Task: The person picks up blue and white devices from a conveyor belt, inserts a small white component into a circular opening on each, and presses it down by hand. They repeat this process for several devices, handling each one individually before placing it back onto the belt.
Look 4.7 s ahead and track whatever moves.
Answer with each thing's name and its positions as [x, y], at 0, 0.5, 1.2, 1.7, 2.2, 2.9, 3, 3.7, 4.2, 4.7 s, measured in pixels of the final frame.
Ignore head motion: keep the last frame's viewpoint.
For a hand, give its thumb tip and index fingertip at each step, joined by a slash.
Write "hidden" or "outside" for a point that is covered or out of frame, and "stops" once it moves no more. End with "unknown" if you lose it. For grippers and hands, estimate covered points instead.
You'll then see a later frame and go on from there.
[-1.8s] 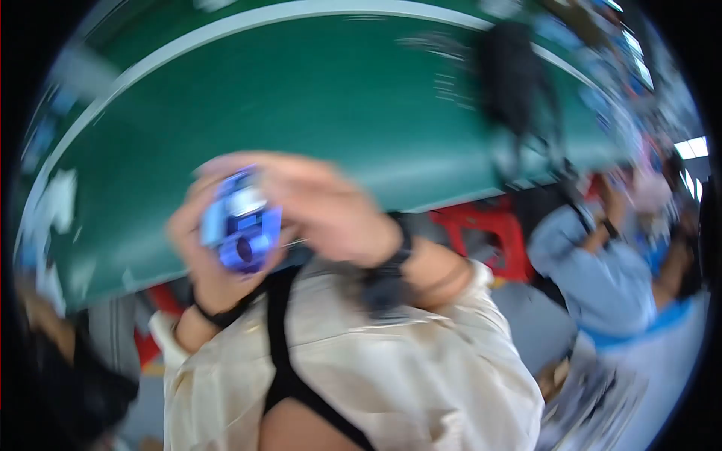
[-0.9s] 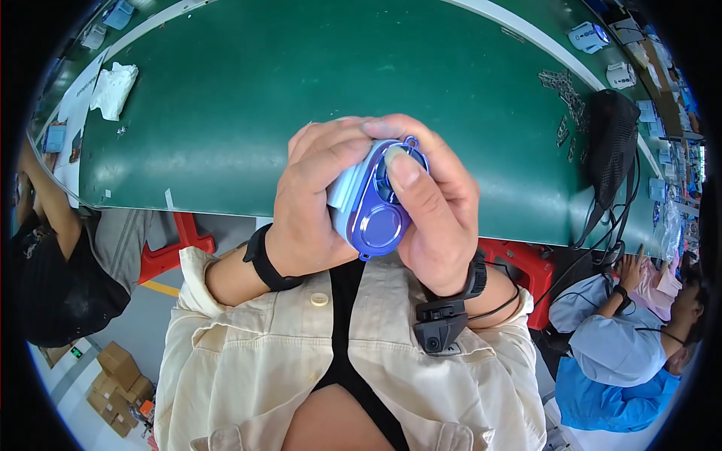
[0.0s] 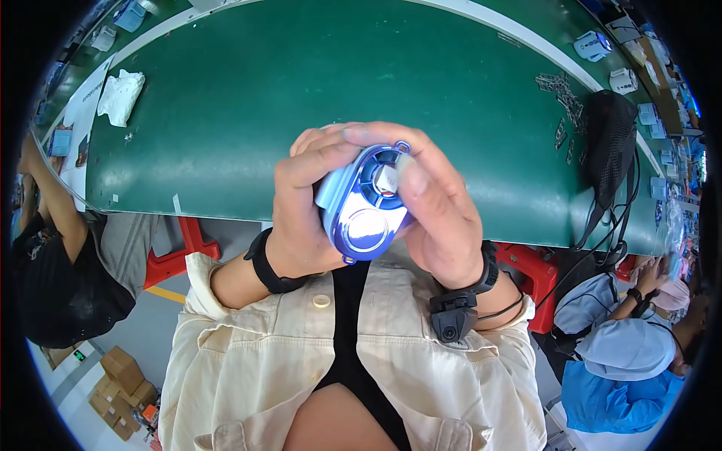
light blue device with shiny purple top: [364, 203] [365, 204] [336, 175] [335, 170] [526, 41] [563, 21] stops
light blue device with shiny purple top: hidden hidden outside outside outside outside outside [357, 158] [355, 171] [352, 168]
left hand: [398, 219]/[345, 147] [397, 230]/[345, 156] [339, 190]/[288, 127] [333, 171]/[280, 111] [352, 205]/[275, 65] [365, 191]/[310, 83] [366, 191]/[316, 80] [383, 188]/[330, 83] [386, 199]/[349, 102] [381, 189]/[344, 101]
right hand: [409, 171]/[353, 137] [400, 170]/[346, 138] [336, 147]/[316, 125] [340, 151]/[330, 130] [545, 17]/[525, 8] outside outside [383, 172]/[385, 112] [389, 151]/[390, 137] [398, 150]/[394, 116]

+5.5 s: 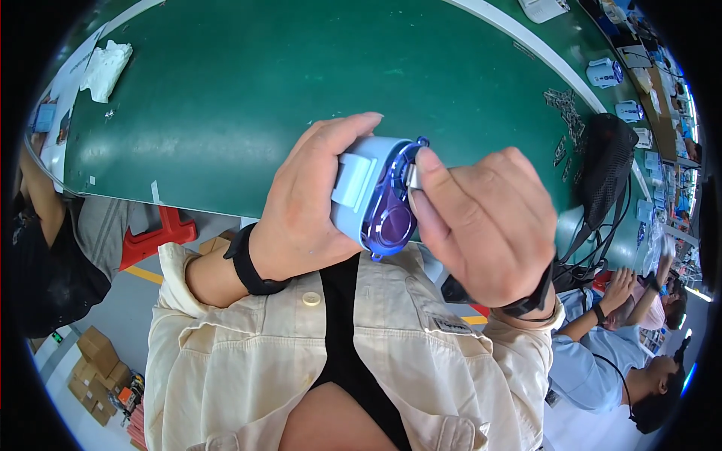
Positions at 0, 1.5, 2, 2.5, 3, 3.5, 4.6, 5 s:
light blue device with shiny purple top: [378, 195] [371, 217] [358, 201] [370, 199] [354, 201] [349, 215] outside [557, 8]
white device with chrome top: [544, 9] [544, 9] [544, 9] [544, 9] [544, 9] [544, 9] [544, 9] [599, 45]
left hand: [394, 210]/[376, 120] [389, 223]/[376, 146] [380, 209]/[352, 129] [379, 197]/[358, 129] [381, 207]/[350, 132] [379, 222]/[341, 139] [374, 235]/[322, 110] [368, 222]/[329, 107]
right hand: [422, 196]/[428, 159] [422, 202]/[383, 136] [424, 200]/[433, 161] [417, 199]/[432, 177] [434, 203]/[443, 171] [379, 212]/[361, 133] outside [594, 37]/[616, 47]

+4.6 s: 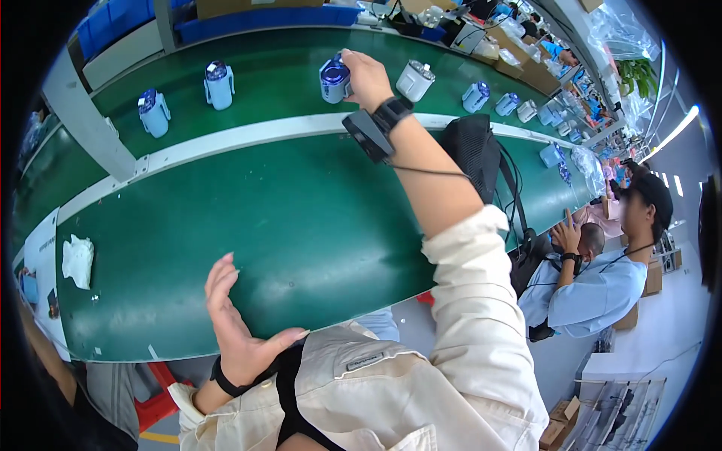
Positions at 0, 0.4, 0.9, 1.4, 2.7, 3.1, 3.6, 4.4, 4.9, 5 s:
light blue device with shiny purple top: [335, 80] [407, 86] stops
white device with chrome top: [415, 80] [406, 76] [286, 301] [273, 311] [279, 321] [274, 318] [272, 316] [263, 318] stops
left hand: [301, 335]/[228, 273] [295, 328]/[233, 268] [305, 346]/[225, 255] [296, 313]/[227, 261] [297, 321]/[251, 275] [293, 315]/[245, 274] [295, 316]/[241, 269] [287, 313]/[232, 269] [298, 322]/[232, 267] [297, 320]/[229, 267]
right hand: [339, 58]/[332, 60] [409, 65]/[430, 55] [306, 320]/[257, 281] [274, 305]/[268, 285] [272, 308]/[250, 272] [273, 298]/[244, 272] stops

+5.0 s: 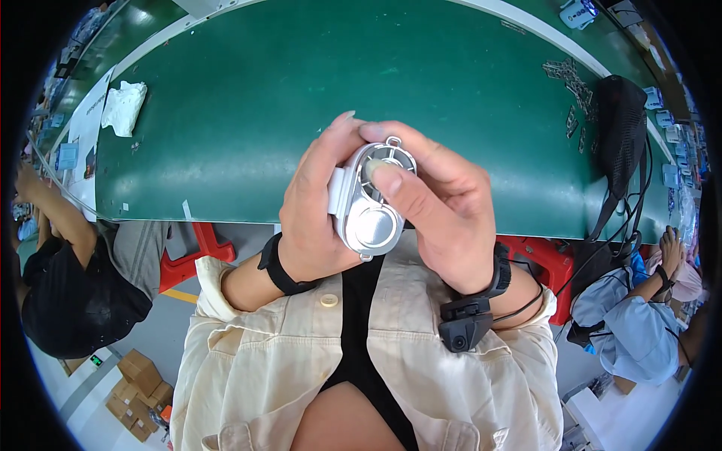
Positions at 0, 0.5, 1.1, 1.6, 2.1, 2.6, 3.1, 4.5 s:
white device with chrome top: [371, 198] [335, 228] outside outside outside stops
light blue device with shiny purple top: hidden hidden outside outside [448, 7] [381, 183] [386, 190] [380, 180]
left hand: [403, 219]/[341, 114] [398, 240]/[323, 158] [403, 224]/[340, 141] [385, 209]/[344, 131] [383, 216]/[317, 114] [404, 213]/[318, 88] [403, 197]/[321, 96] [389, 181]/[331, 106]
right hand: [391, 180]/[366, 129] [373, 307]/[348, 134] [515, 17]/outside outside [460, 25]/outside [400, 201]/[406, 132] [422, 164]/[425, 149] [421, 167]/[408, 133]

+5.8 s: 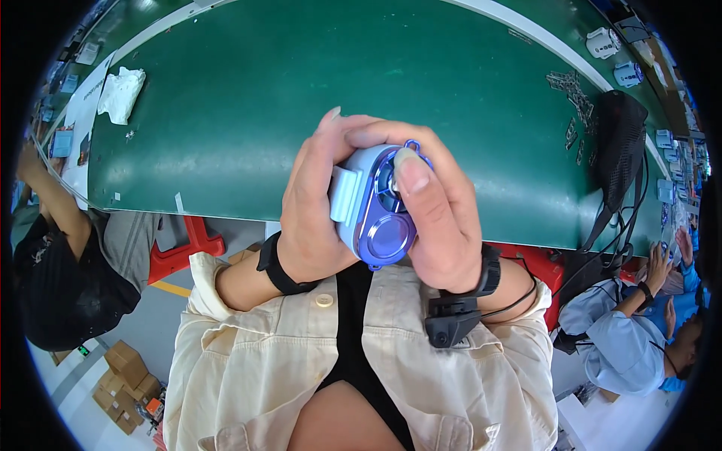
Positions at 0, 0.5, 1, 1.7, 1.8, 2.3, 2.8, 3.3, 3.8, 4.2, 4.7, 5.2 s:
light blue device with shiny purple top: [378, 205] [361, 218] [355, 210] outside [561, 13] stops
light blue device with shiny purple top: outside outside outside outside outside [540, 4] [366, 190] [379, 194] [378, 193] [380, 194] [391, 188] [355, 197]
left hand: [397, 194]/[332, 108] [389, 212]/[304, 123] [389, 218]/[296, 118] [388, 207]/[289, 109] [386, 207]/[288, 112] [377, 223]/[297, 115] [402, 223]/[322, 88] [398, 201]/[330, 99] [389, 185]/[339, 107] [391, 186]/[342, 112] [381, 176]/[357, 114] [370, 215]/[326, 112]
right hand: [399, 170]/[355, 139] [435, 196]/[441, 135] [394, 235]/[389, 190] outside outside [539, 13]/outside [402, 223]/[406, 158] [414, 186]/[415, 167] [419, 186]/[416, 151] [420, 182]/[420, 153] [433, 216]/[427, 166] [365, 194]/[368, 123]

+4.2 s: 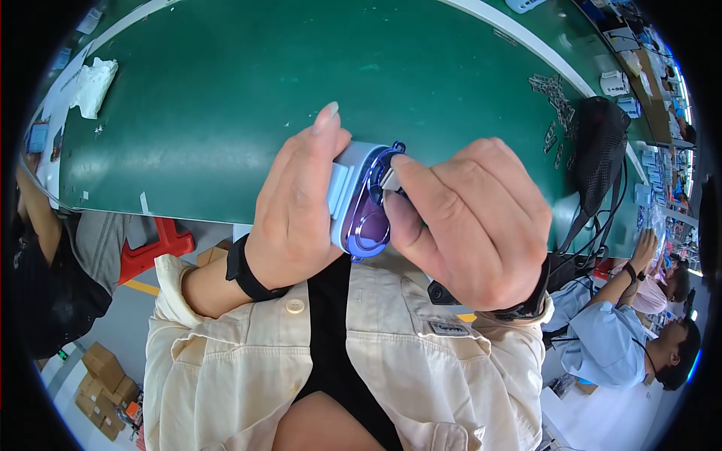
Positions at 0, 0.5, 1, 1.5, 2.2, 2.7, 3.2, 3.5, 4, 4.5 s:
light blue device with shiny purple top: [364, 200] [375, 192] [336, 202] [304, 185] [381, 200] [384, 205] [373, 199] outside outside outside
white device with chrome top: [546, 2] [546, 2] [546, 2] [546, 2] [546, 2] [546, 2] [546, 2] [546, 2] [546, 2] [422, 94]
left hand: [373, 190]/[329, 110] [363, 178]/[345, 113] [350, 219]/[309, 109] [332, 198]/[270, 104] [399, 231]/[370, 109] [404, 224]/[381, 114] [398, 225]/[362, 113] [393, 229]/[327, 95] [413, 221]/[371, 100] [403, 216]/[323, 77]
right hand: [407, 189]/[412, 159] [416, 221]/[414, 170] [348, 200]/[356, 124] [329, 171]/[300, 131] [405, 211]/[363, 136] [397, 202]/[374, 135] [391, 191]/[360, 140] outside [543, 6]/outside [458, 128]/[439, 39]

